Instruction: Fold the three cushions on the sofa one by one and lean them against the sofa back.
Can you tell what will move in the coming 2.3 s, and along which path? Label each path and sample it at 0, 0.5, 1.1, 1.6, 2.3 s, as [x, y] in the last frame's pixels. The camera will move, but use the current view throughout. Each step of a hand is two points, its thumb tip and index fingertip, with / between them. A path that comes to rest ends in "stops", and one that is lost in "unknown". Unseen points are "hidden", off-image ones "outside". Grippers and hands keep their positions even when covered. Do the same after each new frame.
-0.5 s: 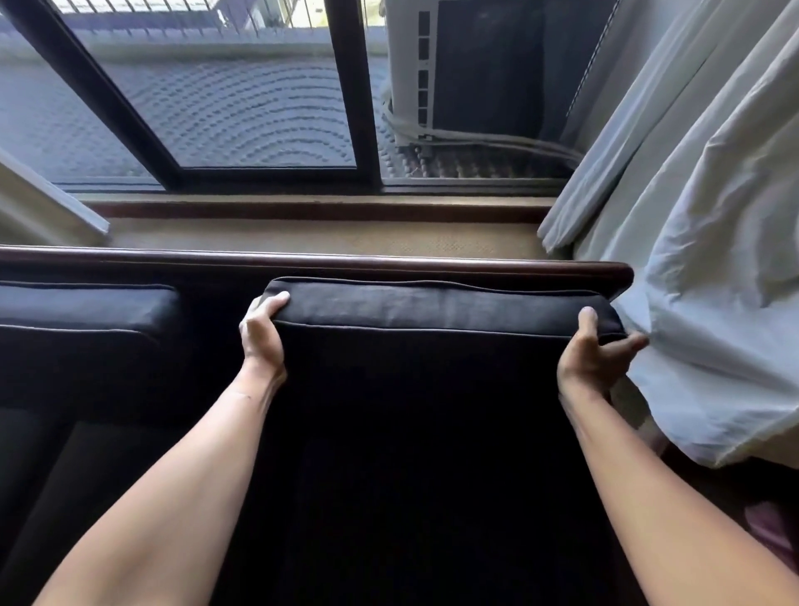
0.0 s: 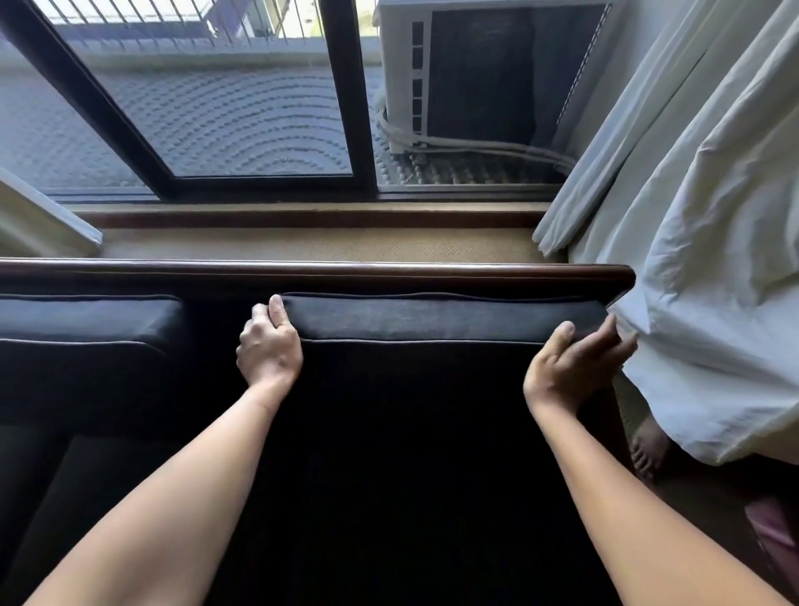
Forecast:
dark sofa back cushion: [443, 362] [478, 358] stops
dark sofa back cushion: [87, 360] [87, 360] [87, 360] [91, 360] [122, 360]
left hand: [273, 297]/[273, 321] [145, 332]/[151, 320] outside outside outside
right hand: [570, 328]/[604, 324] [286, 354]/[311, 308] [73, 339]/[141, 315] [143, 326]/[194, 338] [188, 320]/[232, 330]

